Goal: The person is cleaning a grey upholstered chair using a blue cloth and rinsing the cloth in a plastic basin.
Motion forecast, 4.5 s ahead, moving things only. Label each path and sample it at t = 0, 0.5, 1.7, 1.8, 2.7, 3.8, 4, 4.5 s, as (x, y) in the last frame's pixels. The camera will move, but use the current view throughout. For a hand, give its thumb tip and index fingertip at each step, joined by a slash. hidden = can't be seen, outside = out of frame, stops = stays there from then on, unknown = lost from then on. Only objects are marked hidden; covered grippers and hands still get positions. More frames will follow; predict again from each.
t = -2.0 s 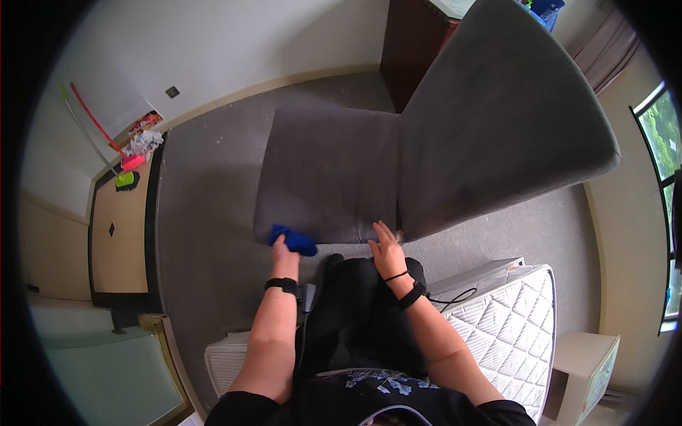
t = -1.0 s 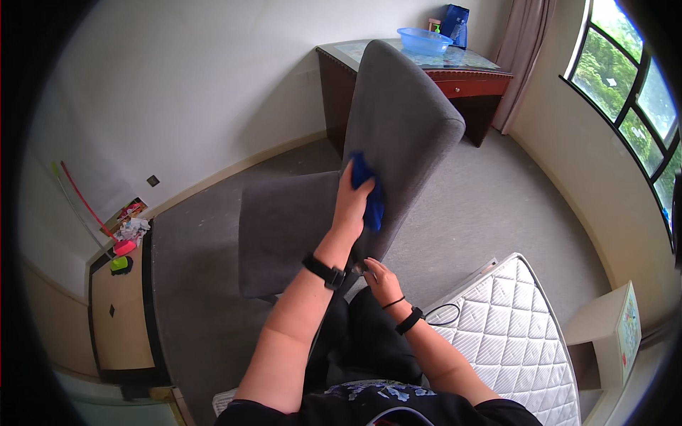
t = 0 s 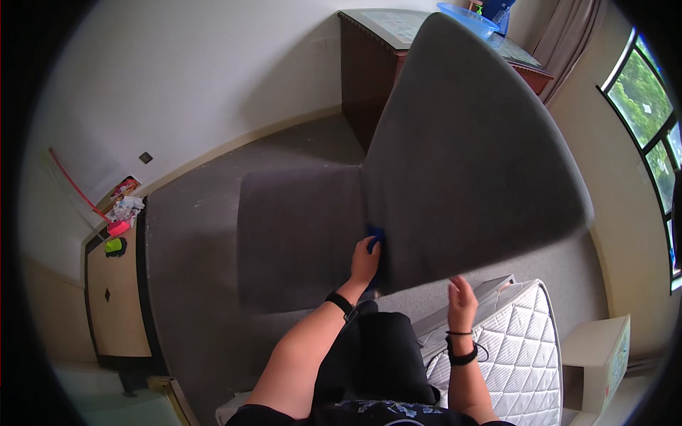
grey upholstered chair: (410, 197) (413, 176) (386, 139) (384, 137) (221, 66) (243, 36) (244, 34) (248, 43)
blue cloth: (375, 237) (379, 138) (340, 24) (334, 21) (134, 90) (180, 42) (183, 36) (203, 38)
left hand: (381, 241)/(376, 235) (386, 136)/(380, 114) (390, 41)/(425, 34) (384, 37)/(420, 30) (142, 69)/(148, 38) (178, 34)/(177, 15) (184, 27)/(185, 9) (205, 28)/(206, 16)
right hand: (452, 287)/(456, 278) (474, 286)/(474, 269) (419, 260)/(454, 247) (413, 258)/(449, 245) (302, 16)/outside (307, 3)/outside (304, 5)/outside (306, 13)/(311, 7)

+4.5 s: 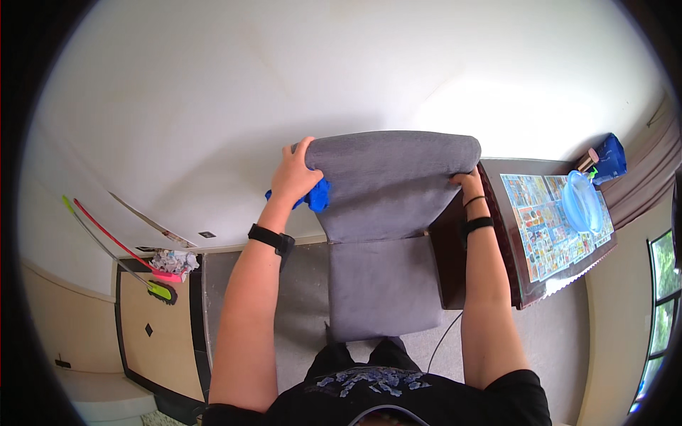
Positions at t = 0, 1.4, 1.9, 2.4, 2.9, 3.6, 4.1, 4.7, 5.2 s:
blue cloth: (315, 196) (332, 282) (377, 361) (474, 356) (582, 300) (590, 208) (571, 199) (559, 203) (590, 191)
left hand: (318, 173)/(314, 138) (319, 267)/(295, 263) (361, 346)/(374, 341) (480, 355)/(463, 339) (580, 299)/(576, 287) (584, 201)/(575, 192) (571, 211)/(568, 208) (560, 220)/(556, 216) (587, 181)/(582, 178)
right hand: (455, 179)/(459, 159) (427, 160)/(436, 150) (390, 350)/(378, 332) (483, 345)/(482, 336) (594, 303)/(591, 293) (605, 214)/(604, 209) (578, 218)/(572, 209) (569, 230)/(560, 223) (597, 182)/(594, 178)

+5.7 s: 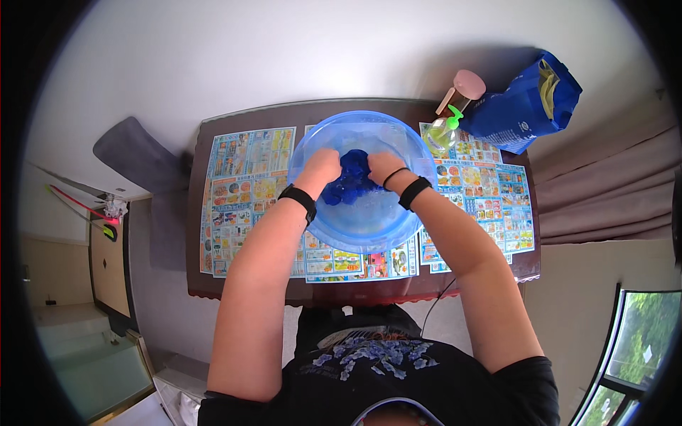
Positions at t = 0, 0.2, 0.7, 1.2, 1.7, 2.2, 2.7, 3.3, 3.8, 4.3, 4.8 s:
blue cloth: (352, 177) (353, 172) (359, 184) (380, 164) (352, 184) (358, 196) (352, 168) (371, 136) (359, 175) (358, 187) (353, 185)
left hand: (341, 170)/(339, 166) (342, 178)/(338, 175) (347, 182)/(338, 174) (363, 171)/(360, 168) (341, 149)/(341, 149) (341, 197)/(335, 193) (339, 135)/(343, 132) (332, 77)/(343, 76) (329, 146)/(335, 145) (336, 211)/(337, 209) (331, 145)/(336, 143)
right hand: (371, 173)/(375, 164) (369, 178)/(374, 169) (380, 176)/(385, 171) (399, 137)/(392, 141) (386, 179)/(380, 168) (381, 193)/(381, 184) (404, 183)/(404, 167) (412, 124)/(412, 127) (388, 166)/(394, 163) (382, 226)/(379, 214) (416, 200)/(414, 188)

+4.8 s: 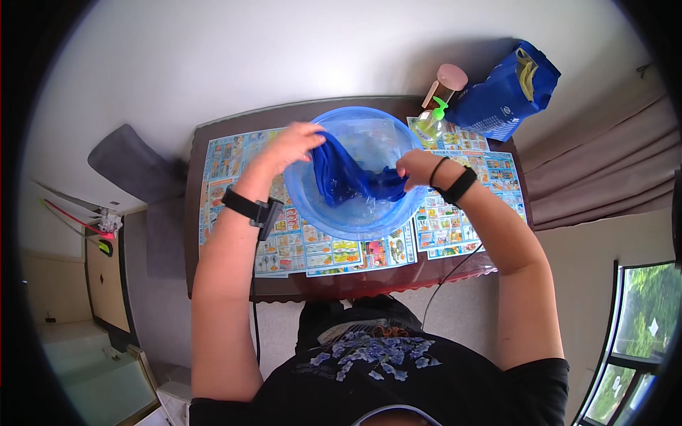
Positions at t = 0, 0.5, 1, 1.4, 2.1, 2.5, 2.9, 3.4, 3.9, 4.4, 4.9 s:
blue cloth: (350, 176) (363, 117) (355, 180) (357, 175) (366, 160) (371, 135) (355, 162) (363, 163) (366, 170) (365, 173) (364, 167)
left hand: (327, 137)/(332, 137) (295, 56)/(311, 57) (345, 175)/(347, 172) (348, 208)/(347, 200) (375, 126)/(378, 119) (380, 94)/(382, 90) (334, 145)/(330, 149) (354, 150)/(363, 151) (359, 158)/(361, 159) (346, 150)/(378, 156) (388, 185)/(380, 161)
right hand: (411, 188)/(407, 178) (441, 88)/(438, 83) (376, 186)/(372, 184) (385, 212)/(381, 205) (381, 136)/(376, 121) (362, 180)/(364, 146) (377, 166)/(381, 153) (368, 165)/(365, 146) (360, 150)/(361, 145) (365, 144)/(363, 141) (360, 149)/(354, 149)

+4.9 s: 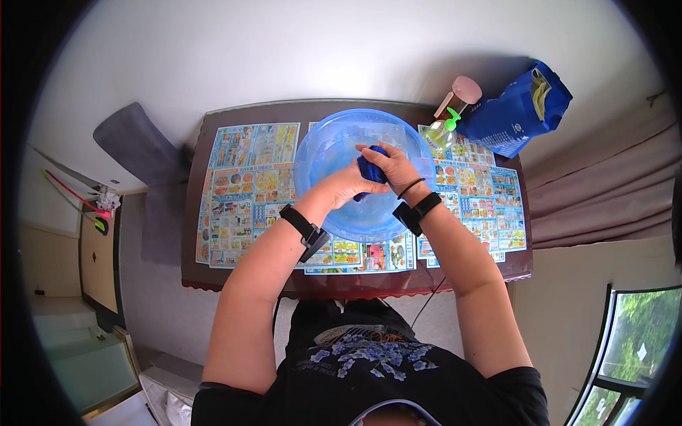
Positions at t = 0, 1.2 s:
left hand: (394, 189)/(387, 164) (377, 186)/(370, 181)
right hand: (369, 151)/(362, 150) (370, 154)/(373, 163)

